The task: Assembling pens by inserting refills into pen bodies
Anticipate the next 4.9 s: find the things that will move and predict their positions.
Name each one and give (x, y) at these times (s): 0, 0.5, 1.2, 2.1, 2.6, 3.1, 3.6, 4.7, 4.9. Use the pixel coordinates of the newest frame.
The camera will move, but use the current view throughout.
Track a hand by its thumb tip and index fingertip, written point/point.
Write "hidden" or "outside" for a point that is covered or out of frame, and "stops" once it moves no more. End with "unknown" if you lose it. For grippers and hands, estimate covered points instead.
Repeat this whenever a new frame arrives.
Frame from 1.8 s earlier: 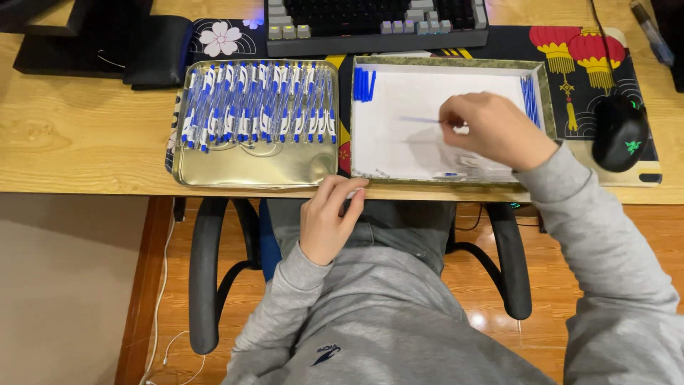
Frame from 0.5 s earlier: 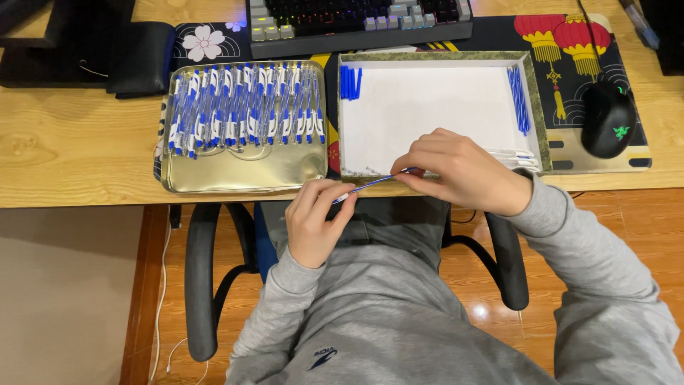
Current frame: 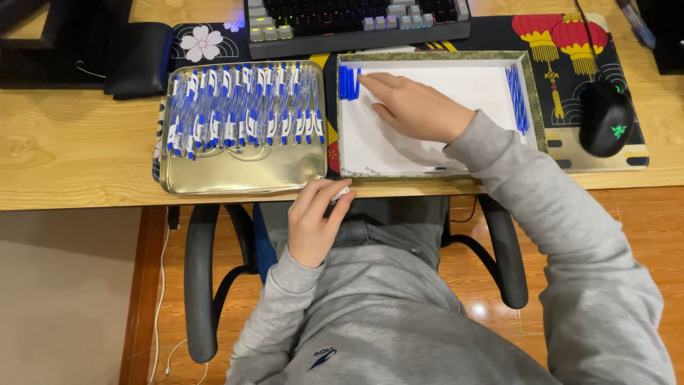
clear pen body with white clip: (337, 198) (333, 200) (336, 213) (340, 217) (341, 220) (344, 225) (334, 220) (339, 214) (340, 216)
blue pen plunger: (357, 83) (361, 87) (398, 162) (374, 208) (375, 206) (345, 199) (306, 191) (318, 190) (319, 190)
black computer mouse: (605, 119) (605, 119) (605, 119) (605, 119) (605, 119) (605, 119) (600, 111) (581, 109) (578, 109)
left hand: (350, 193)/(347, 182) (350, 193)/(349, 182) (360, 202)/(368, 197) (364, 211)/(368, 201) (367, 214)/(370, 205) (345, 205)/(353, 202) (303, 186)/(312, 215) (318, 194)/(341, 182) (316, 191)/(340, 190)
right hand: (375, 107)/(359, 83) (384, 105)/(368, 96) (402, 170)/(386, 156) (387, 209)/(378, 202) (388, 202)/(375, 193) (474, 125)/(467, 110) (585, 93)/(610, 78) (566, 97)/(584, 82) (565, 97)/(579, 82)

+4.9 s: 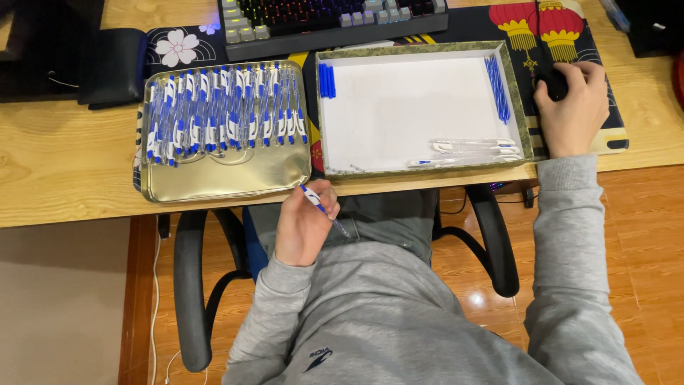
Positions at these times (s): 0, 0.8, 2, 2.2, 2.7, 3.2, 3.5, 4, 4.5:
blue pen plunger: (302, 187) (335, 191) hidden hidden hidden hidden hidden hidden hidden
left hand: (300, 189)/(325, 187) (331, 198)/(354, 201) (249, 132)/(246, 118) (253, 129)/(243, 119) (263, 139)/(250, 121) (324, 132)/(313, 110) (414, 145)/(409, 132) (456, 142)/(450, 153) (435, 137)/(450, 148)
right hand: (545, 83)/(557, 68) (542, 80)/(554, 60) (543, 85)/(556, 69) (544, 86)/(557, 69) (544, 86)/(559, 68) (544, 84)/(558, 67) (543, 83)/(558, 66) (544, 82)/(559, 65) (543, 84)/(565, 56)

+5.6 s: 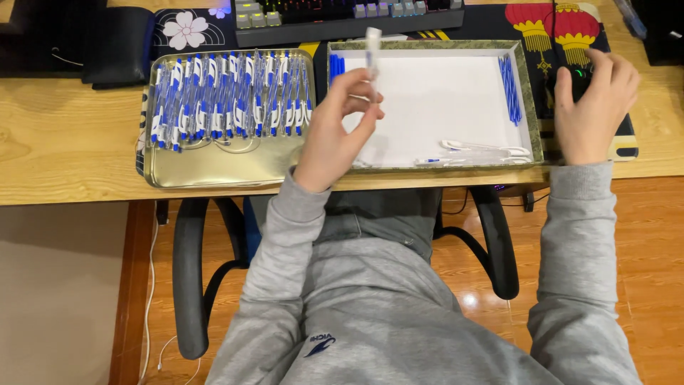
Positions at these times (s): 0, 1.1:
clear pen body with white clip: (372, 73) (370, 158)
left hand: (378, 108)/(371, 74) (373, 162)/(365, 162)
right hand: (563, 72)/(585, 54) (559, 94)/(572, 69)

